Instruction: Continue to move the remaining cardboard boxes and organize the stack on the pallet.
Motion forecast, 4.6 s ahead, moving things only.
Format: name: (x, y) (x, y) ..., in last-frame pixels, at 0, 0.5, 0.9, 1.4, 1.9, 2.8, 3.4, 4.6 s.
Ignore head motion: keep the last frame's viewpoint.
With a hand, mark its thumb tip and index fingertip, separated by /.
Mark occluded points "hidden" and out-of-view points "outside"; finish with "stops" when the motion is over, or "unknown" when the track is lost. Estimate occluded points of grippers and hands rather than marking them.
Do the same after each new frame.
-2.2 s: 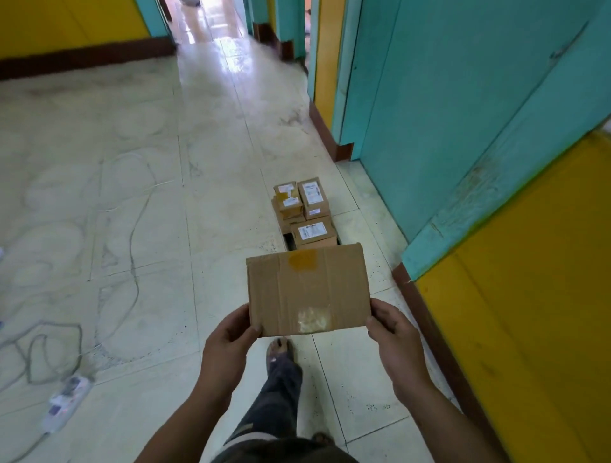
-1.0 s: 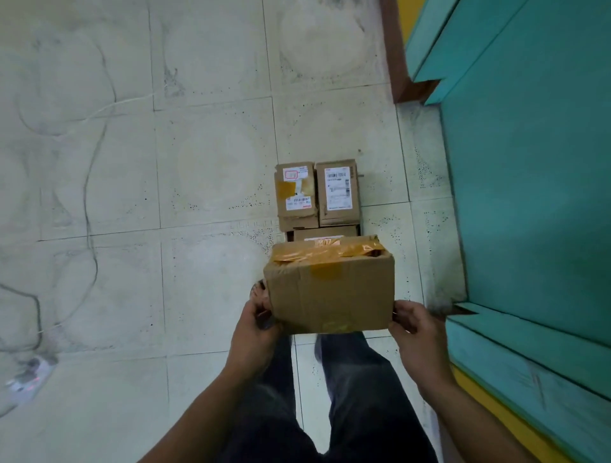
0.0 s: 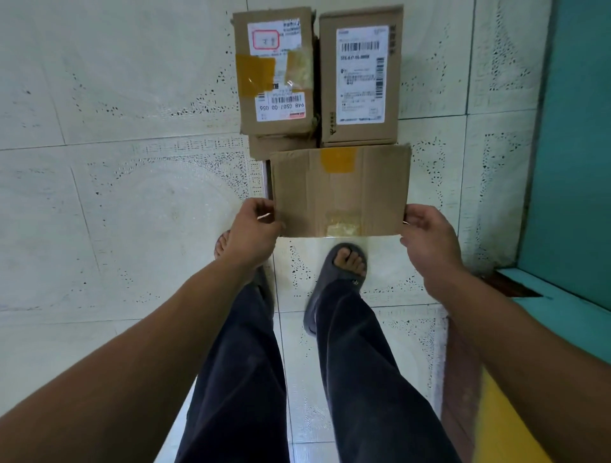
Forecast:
left hand: (281, 224)/(275, 207) (283, 217)/(275, 198) (244, 210)/(246, 192) unknown
right hand: (392, 220)/(396, 208) (394, 215)/(397, 202) (415, 238)/(409, 215) outside/(531, 422) unknown

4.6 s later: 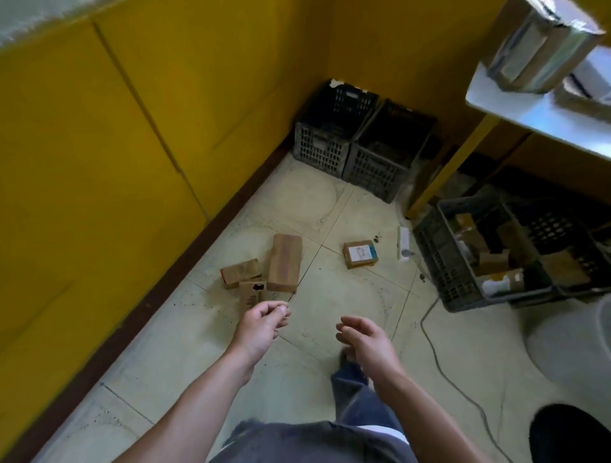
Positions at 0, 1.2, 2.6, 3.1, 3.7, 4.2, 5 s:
long BABI cardboard box: (284, 262) (284, 262) (296, 255) (284, 236) (269, 232) (273, 344) outside
left hand: (283, 307)/(291, 306) (263, 247)/(266, 246) (293, 269)/(291, 270) (277, 255)/(268, 254) (290, 255)/(268, 254) (331, 414)/(304, 438) outside
right hand: (342, 330)/(339, 319) (299, 231)/(299, 235) (306, 231)/(302, 230) (304, 208)/(295, 206) (288, 181)/(279, 181) (270, 265)/(260, 269) outside

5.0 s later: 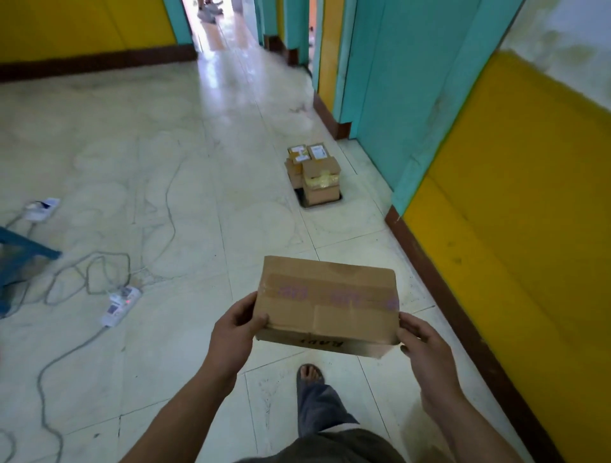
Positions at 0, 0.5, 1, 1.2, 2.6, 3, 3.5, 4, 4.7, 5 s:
long BABI cardboard box: (327, 304) (271, 185) (241, 117) (247, 101) (287, 83) (308, 113) (316, 140) (321, 144) stops
left hand: (264, 311)/(265, 288) (224, 198)/(223, 185) (204, 114)/(208, 109) (214, 94)/(220, 91) (278, 79)/(285, 81) (312, 104)/(316, 105) (330, 134)/(340, 134) (306, 142)/(310, 145) stops
right hand: (398, 324)/(397, 309) (321, 199)/(321, 190) (276, 134)/(277, 126) (277, 119)/(279, 112) (285, 98)/(287, 89) (300, 126)/(307, 135) (301, 152)/(305, 157) (307, 154)/(310, 160) stops

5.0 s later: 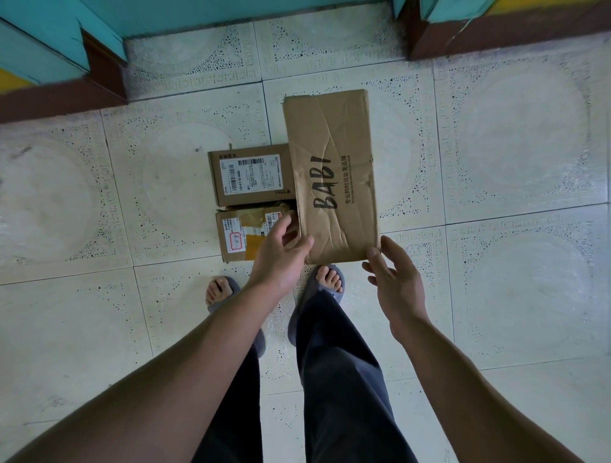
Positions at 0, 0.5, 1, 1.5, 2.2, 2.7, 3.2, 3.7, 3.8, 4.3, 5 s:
left hand: (316, 233)/(294, 212) (287, 270)/(280, 239) outside unknown
right hand: (371, 247)/(375, 236) (386, 291)/(393, 276) outside unknown

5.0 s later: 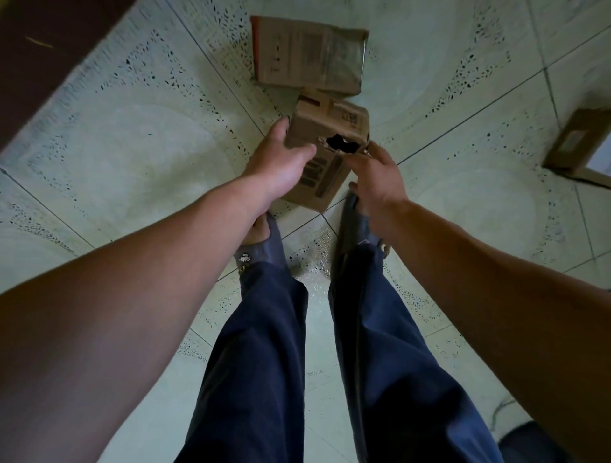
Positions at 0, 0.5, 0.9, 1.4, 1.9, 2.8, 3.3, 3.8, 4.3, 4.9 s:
bottle-print cardboard box with a hole: (323, 151) (324, 177) (309, 187) hidden hidden hidden outside outside outside outside
left hand: (313, 144)/(294, 120) (302, 171)/(305, 158) (171, 216)/(170, 114) unknown
right hand: (345, 160)/(349, 148) (361, 162)/(354, 161) (453, 187)/(415, 140) unknown

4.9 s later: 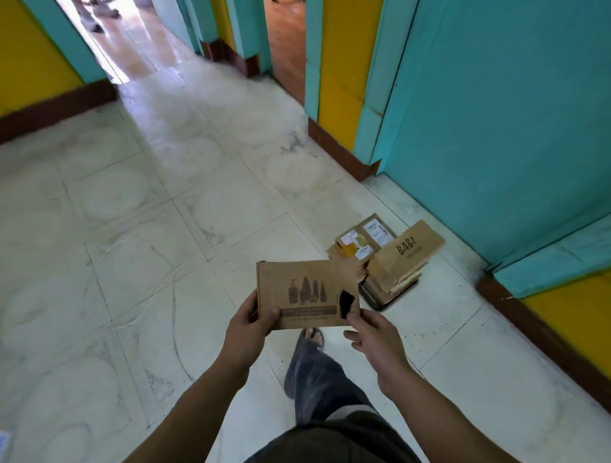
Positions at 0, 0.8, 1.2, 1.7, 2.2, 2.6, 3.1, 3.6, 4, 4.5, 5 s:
bottle-print cardboard box with a hole: (308, 294) (335, 170) (349, 175) (372, 212) (380, 224) stops
left hand: (276, 304)/(271, 284) (316, 161)/(319, 159) (334, 164)/(337, 164) (360, 204)/(362, 202) (370, 215)/(371, 214) (371, 215)/(374, 213) (368, 210)/(362, 214) (367, 195)/(366, 197) (389, 170)/(393, 176) (459, 231)/(463, 241) outside
right hand: (349, 315)/(346, 312) (353, 185)/(354, 186) (362, 187)/(361, 191) (365, 222)/(370, 227) (372, 235)/(374, 236) (372, 233)/(375, 235) (365, 234)/(369, 236) (363, 230)/(366, 230) (376, 226)/(381, 235) (415, 298)/(419, 312) outside

